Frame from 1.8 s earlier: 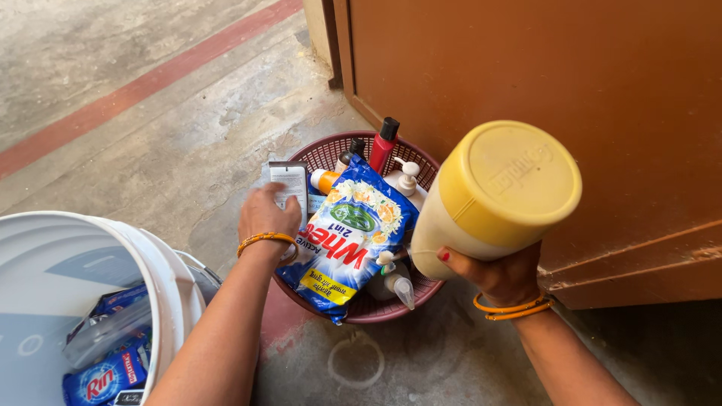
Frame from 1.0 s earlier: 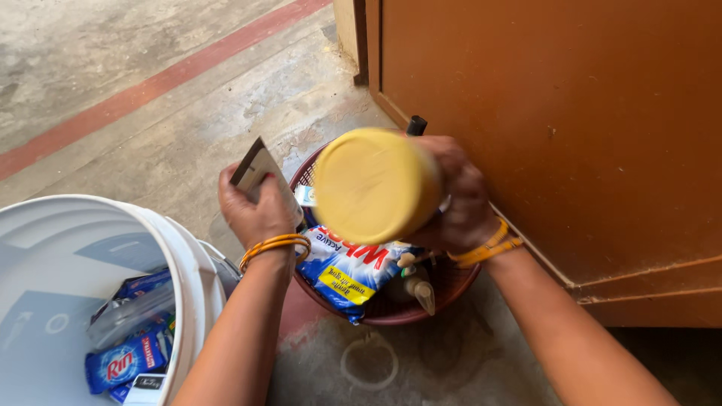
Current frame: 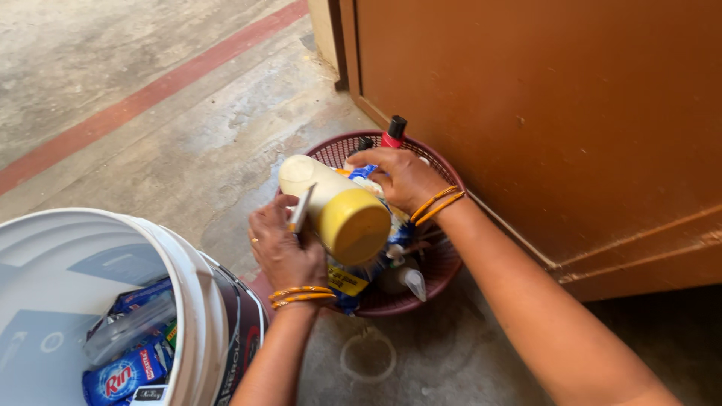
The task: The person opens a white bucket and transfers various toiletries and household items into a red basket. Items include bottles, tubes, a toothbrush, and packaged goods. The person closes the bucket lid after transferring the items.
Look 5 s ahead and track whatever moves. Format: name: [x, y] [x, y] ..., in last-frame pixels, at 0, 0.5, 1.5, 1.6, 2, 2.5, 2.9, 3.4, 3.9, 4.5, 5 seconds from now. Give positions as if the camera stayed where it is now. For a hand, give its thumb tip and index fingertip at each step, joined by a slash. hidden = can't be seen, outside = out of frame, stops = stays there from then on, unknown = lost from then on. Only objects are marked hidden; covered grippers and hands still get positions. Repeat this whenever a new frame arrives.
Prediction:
white tube with black cap: [301, 212] [384, 165] [362, 151] [366, 161] [376, 162] [399, 190] stops
left hand: [304, 229]/[292, 201] [379, 178]/[389, 147] [335, 196]/[344, 133] [335, 197]/[343, 136] [325, 209]/[336, 151] [273, 206]/[251, 146] outside outside outside outside outside
right hand: [362, 181]/[346, 162] [366, 171]/[360, 141] [372, 168]/[366, 133] [370, 176]/[372, 140] [382, 176]/[387, 148] [270, 173]/[264, 113] outside outside outside outside outside/[32, 242]

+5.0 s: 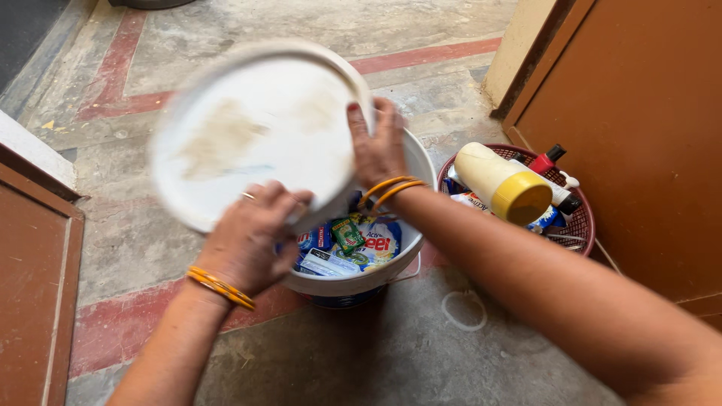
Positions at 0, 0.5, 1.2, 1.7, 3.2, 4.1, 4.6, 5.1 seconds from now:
white round bucket lid: [262, 138] [331, 188] [331, 190] [333, 183] [313, 144] [325, 166] [478, 303] outside
white plastic bucket: [347, 235] [347, 235] [347, 235] [347, 235] [313, 168] [323, 185] [464, 326] outside
left hand: [288, 241]/[307, 198] [371, 283]/[396, 252] [232, 212]/[225, 176] [245, 185]/[222, 149] [233, 156]/[226, 149] [219, 172]/[212, 168] [325, 292]/[322, 262] outside
right hand: [352, 115]/[371, 105] [423, 170]/[422, 143] [424, 165]/[417, 134] [385, 154]/[397, 106] [384, 160]/[406, 121] [408, 175]/[421, 152] [577, 327]/[588, 284] outside

